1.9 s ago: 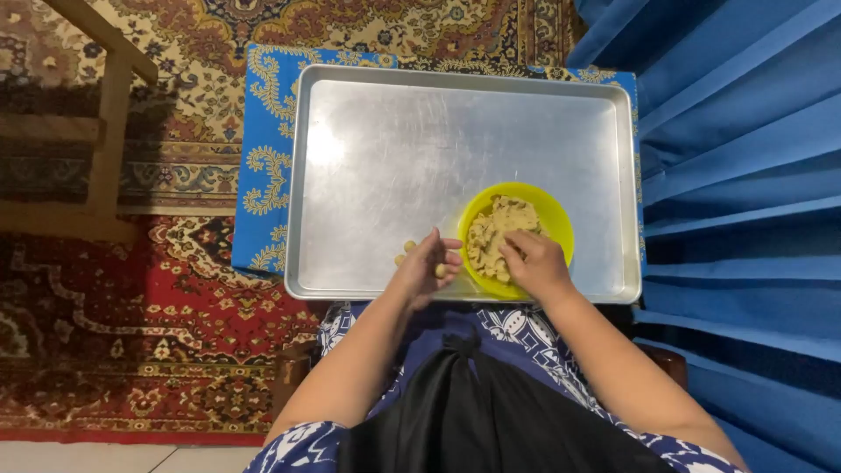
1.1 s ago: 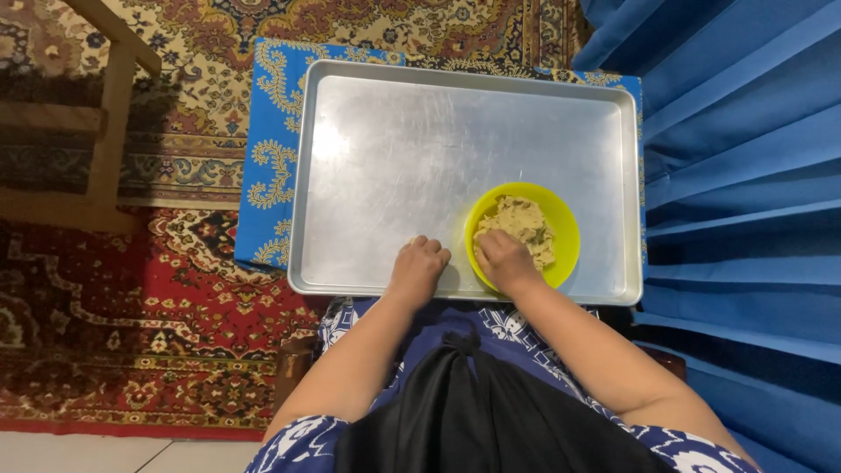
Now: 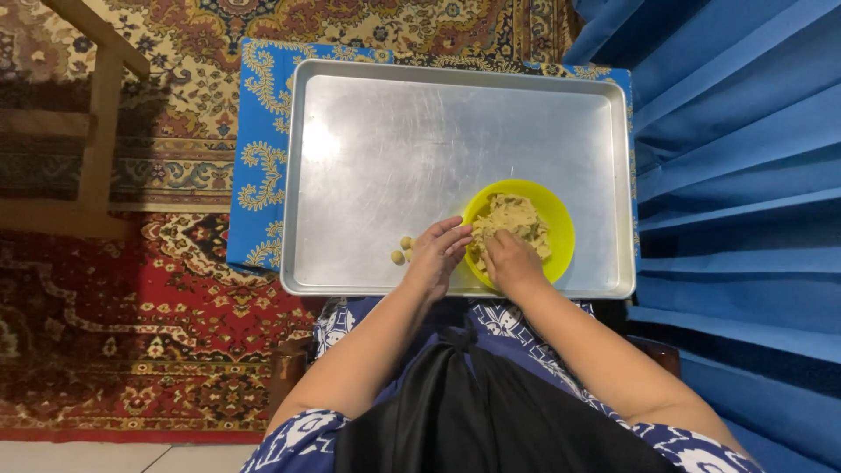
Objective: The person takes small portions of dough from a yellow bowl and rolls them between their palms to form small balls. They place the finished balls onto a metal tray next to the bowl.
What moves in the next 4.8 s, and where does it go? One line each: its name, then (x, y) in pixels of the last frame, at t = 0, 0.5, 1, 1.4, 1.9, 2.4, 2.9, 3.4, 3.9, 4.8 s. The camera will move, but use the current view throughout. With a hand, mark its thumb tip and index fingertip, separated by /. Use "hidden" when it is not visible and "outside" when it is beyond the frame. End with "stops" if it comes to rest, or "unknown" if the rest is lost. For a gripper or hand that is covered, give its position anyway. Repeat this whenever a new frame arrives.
small dough ball: hidden (477, 252) hidden hidden hidden hidden (472, 274) (429, 253) (453, 264) (474, 285)
left hand: (465, 230)/(462, 219) (467, 218)/(497, 223) (455, 214)/(519, 243) (449, 216)/(517, 224) (426, 326)/(436, 251) (427, 218)/(498, 224) (433, 222)/(501, 233) (397, 210)/(450, 207) (408, 220)/(478, 221) (452, 226)/(499, 249)
right hand: (484, 254)/(489, 251) (487, 286)/(477, 250) (471, 260)/(471, 214) (460, 258)/(482, 201) (440, 281)/(464, 220) (448, 292)/(454, 236) (452, 271)/(479, 207) (486, 292)/(500, 289) (496, 235)/(494, 219) (469, 263)/(499, 207)

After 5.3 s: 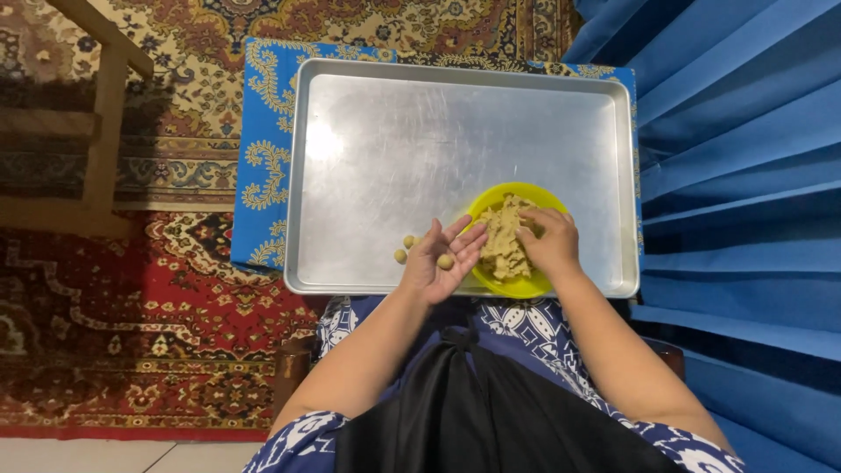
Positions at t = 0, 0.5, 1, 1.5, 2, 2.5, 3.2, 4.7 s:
left hand: (435, 218)/(470, 218) (429, 227)/(502, 229) (446, 226)/(512, 249) (455, 222)/(522, 237) (426, 307)/(438, 234) (431, 226)/(493, 227) (442, 214)/(499, 228) (454, 230)/(450, 224)
right hand: (518, 229)/(523, 215) (460, 292)/(455, 239) (461, 269)/(471, 217) (448, 277)/(465, 213) (464, 270)/(475, 210) (449, 288)/(448, 231) (434, 306)/(433, 246) (481, 252)/(485, 241)

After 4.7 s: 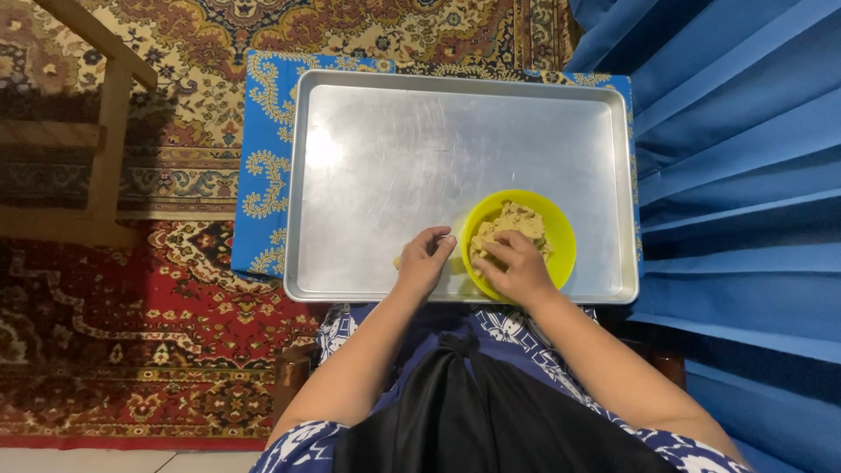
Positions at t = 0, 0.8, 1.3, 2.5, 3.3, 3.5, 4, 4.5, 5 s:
left hand: (451, 236)/(448, 230) (463, 242)/(459, 236) (464, 239)/(463, 235) (440, 229)/(509, 236) (433, 254)/(486, 235) (427, 296)/(448, 238) (406, 225)/(473, 225) (413, 230)/(477, 229) (439, 252)/(487, 240)
right hand: (479, 258)/(483, 247) (495, 245)/(491, 235) (496, 252)/(496, 249) (454, 274)/(468, 216) (449, 266)/(484, 199) (454, 268)/(485, 198) (492, 249)/(496, 242) (469, 273)/(469, 264) (454, 274)/(453, 230)

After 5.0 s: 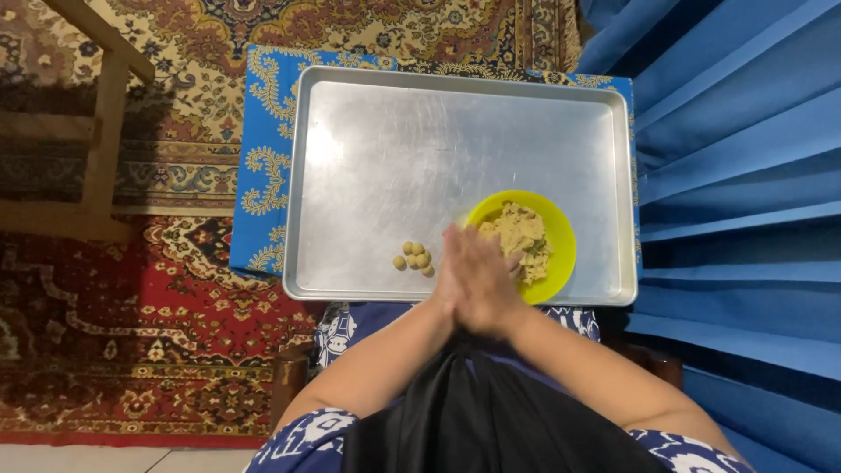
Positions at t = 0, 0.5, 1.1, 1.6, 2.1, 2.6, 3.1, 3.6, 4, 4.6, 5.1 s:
small dough ball: hidden hidden hidden hidden (475, 290) hidden hidden hidden hidden hidden (459, 283)
left hand: (444, 253)/(492, 242) (435, 227)/(501, 233) (448, 230)/(506, 233) (439, 293)/(472, 247) (434, 230)/(495, 230) (444, 223)/(515, 244) (447, 259)/(499, 247) (437, 261)/(489, 244) (438, 258)/(492, 245) (447, 245)/(500, 244) (441, 224)/(490, 253)
right hand: (459, 275)/(458, 231) (451, 306)/(466, 240) (444, 295)/(476, 231) (451, 298)/(479, 229) (450, 306)/(469, 236) (464, 283)/(487, 217) (462, 273)/(477, 219) (450, 279)/(467, 223) (447, 280)/(475, 215) (436, 326)/(437, 262) (472, 272)/(472, 235)

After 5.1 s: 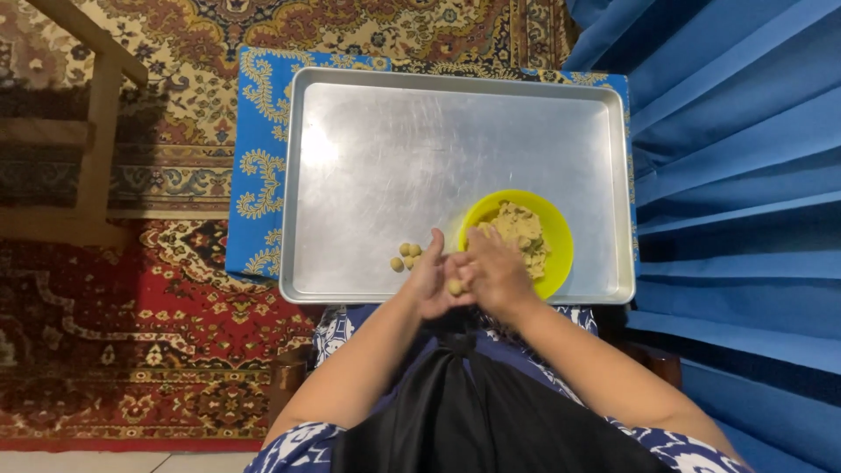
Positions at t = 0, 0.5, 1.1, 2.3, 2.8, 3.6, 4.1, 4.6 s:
small dough ball: (455, 285) (418, 263) stops
small dough ball: hidden hidden hidden hidden (478, 278) hidden hidden (442, 273)
left hand: (435, 226)/(486, 254) (382, 208)/(404, 219) (395, 214)/(400, 219) (446, 243)/(458, 242) (475, 233)/(502, 238) (437, 233)/(500, 243) (440, 263)/(491, 245) (406, 227)/(470, 226)
right hand: (468, 274)/(467, 236) (488, 275)/(503, 245) (502, 256)/(501, 251) (513, 261)/(513, 244) (477, 277)/(478, 267) (452, 317)/(456, 250) (451, 271)/(479, 209) (502, 264)/(503, 258)

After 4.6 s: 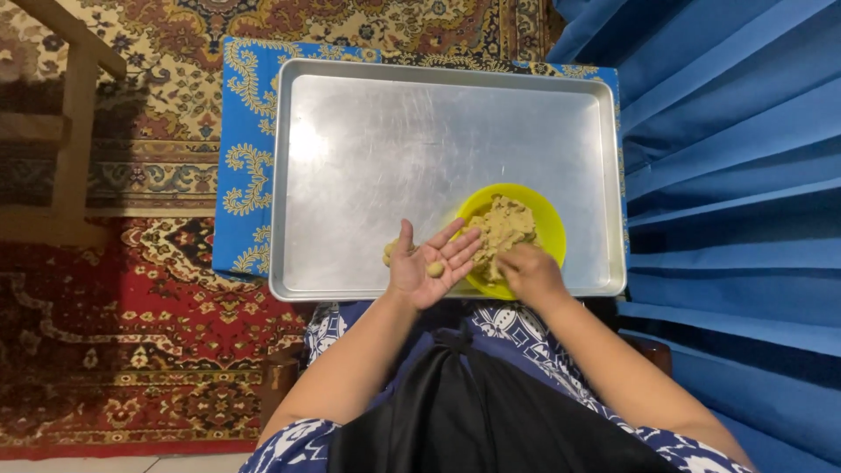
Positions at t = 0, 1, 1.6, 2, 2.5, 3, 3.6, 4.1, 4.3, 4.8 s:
small dough ball: (435, 268) (442, 272) (444, 274) (454, 278) hidden hidden hidden hidden hidden hidden
left hand: (398, 222)/(462, 221) (405, 226)/(465, 225) (411, 228)/(465, 227) (409, 232)/(475, 231) (420, 225)/(485, 226) (435, 234)/(478, 216) (438, 262)/(487, 233) (425, 291)/(455, 244) (435, 225)/(505, 237) (440, 232)/(469, 209)
right hand: (494, 259)/(495, 253) (497, 253)/(497, 250) (508, 256)/(506, 253) (458, 278)/(456, 273) (428, 328)/(425, 257) (439, 308)/(454, 237) (448, 268)/(470, 215) (438, 297)/(452, 234) (447, 272)/(471, 212) (431, 315)/(440, 237)

